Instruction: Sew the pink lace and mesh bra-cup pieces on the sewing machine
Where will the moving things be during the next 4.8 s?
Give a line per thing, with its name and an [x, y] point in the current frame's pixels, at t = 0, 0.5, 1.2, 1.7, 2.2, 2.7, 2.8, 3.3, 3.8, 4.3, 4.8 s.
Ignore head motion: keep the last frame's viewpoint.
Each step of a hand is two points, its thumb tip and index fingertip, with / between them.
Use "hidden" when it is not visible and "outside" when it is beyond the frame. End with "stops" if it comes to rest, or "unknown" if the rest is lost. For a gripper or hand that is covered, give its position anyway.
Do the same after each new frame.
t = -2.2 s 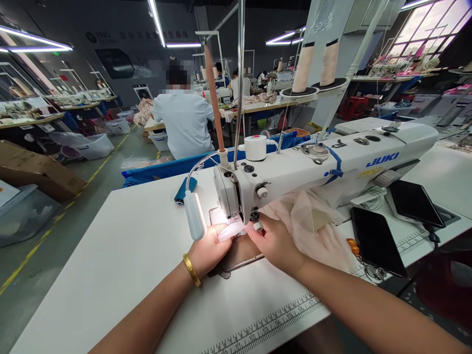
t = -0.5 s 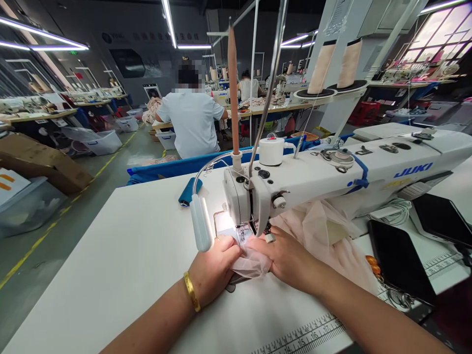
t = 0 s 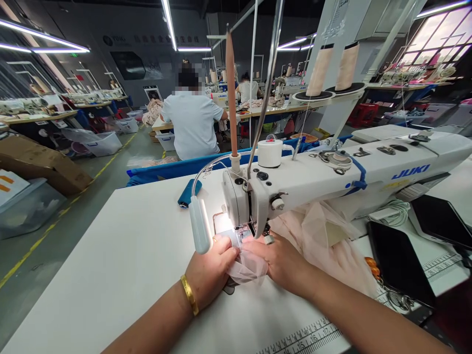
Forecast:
small pink mesh bra-cup piece: [249, 263] [248, 263] [243, 254] [243, 253] [241, 252] [239, 249] stops
left hand: [227, 253]/[236, 258] [229, 254]/[237, 261] [250, 270]/[234, 278] [250, 267]/[238, 278] [253, 266]/[225, 277] [254, 266]/[230, 279] [255, 266]/[229, 281] [248, 263]/[229, 281] [253, 262]/[228, 281] [250, 260]/[227, 279] [249, 261]/[228, 280]
right hand: [253, 251]/[249, 262] [256, 249]/[252, 259] [251, 249]/[257, 262] [255, 246]/[269, 257] [259, 260]/[274, 263] [247, 266]/[272, 273] [245, 267]/[272, 274] [247, 269]/[267, 274] [243, 273]/[261, 273] [242, 272]/[257, 274] [243, 270]/[254, 276]

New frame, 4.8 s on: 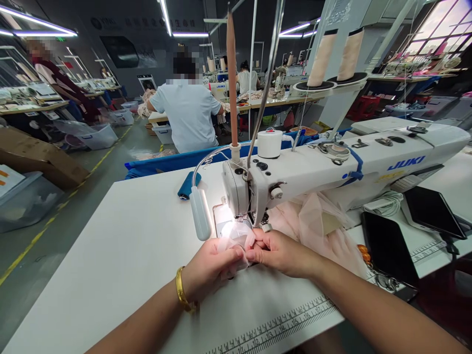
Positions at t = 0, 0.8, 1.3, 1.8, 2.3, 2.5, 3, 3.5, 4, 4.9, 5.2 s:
right hand: [241, 257]/[252, 263] [242, 257]/[253, 261] [241, 257]/[252, 259] [242, 257]/[252, 260] [242, 257]/[252, 260] [243, 258]/[253, 261] [244, 259]/[254, 259] [244, 258]/[253, 260] [244, 260]/[252, 260] stops

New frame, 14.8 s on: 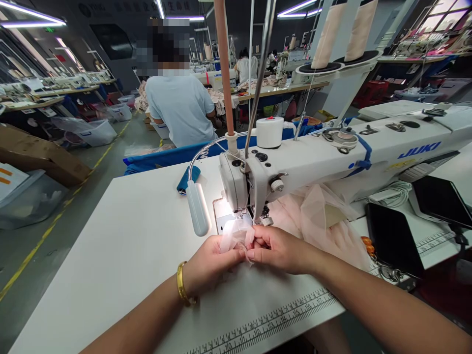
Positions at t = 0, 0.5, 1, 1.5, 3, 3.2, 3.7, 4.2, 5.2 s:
small pink mesh bra-cup piece: [237, 239] [237, 239] [237, 239] [237, 239] [239, 243] [239, 251] [233, 261] [236, 259] [235, 254]
left hand: [251, 251]/[235, 264] [250, 251]/[236, 263] [251, 252]/[235, 265] [252, 253]/[237, 264] [252, 263]/[237, 268] [246, 271]/[235, 279] [239, 279]/[231, 291] [245, 271]/[228, 283] [244, 261]/[238, 273]
right hand: [247, 257]/[252, 255] [244, 257]/[253, 254] [247, 258]/[253, 255] [248, 257]/[253, 254] [249, 271]/[248, 249] [247, 281]/[245, 254] [243, 294]/[232, 266] [244, 287]/[241, 263] [241, 276]/[247, 257]

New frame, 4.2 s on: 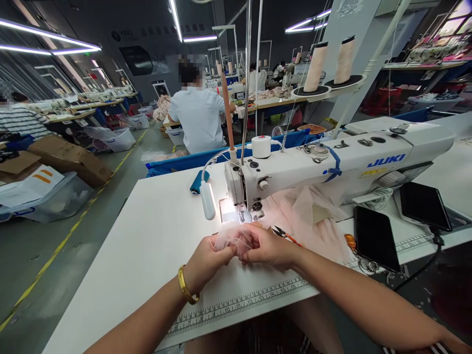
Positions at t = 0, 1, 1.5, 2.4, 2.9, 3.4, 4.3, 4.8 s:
small pink mesh bra-cup piece: [235, 241] [235, 237] [235, 245] [248, 249] [248, 249] [248, 241] [246, 235] [243, 224]
left hand: [241, 249]/[229, 258] [241, 242]/[236, 252] [237, 250]/[235, 260] [234, 236]/[241, 238] [234, 238]/[242, 238] [230, 237]/[242, 228] [231, 236]/[243, 228] [235, 223]/[237, 227]

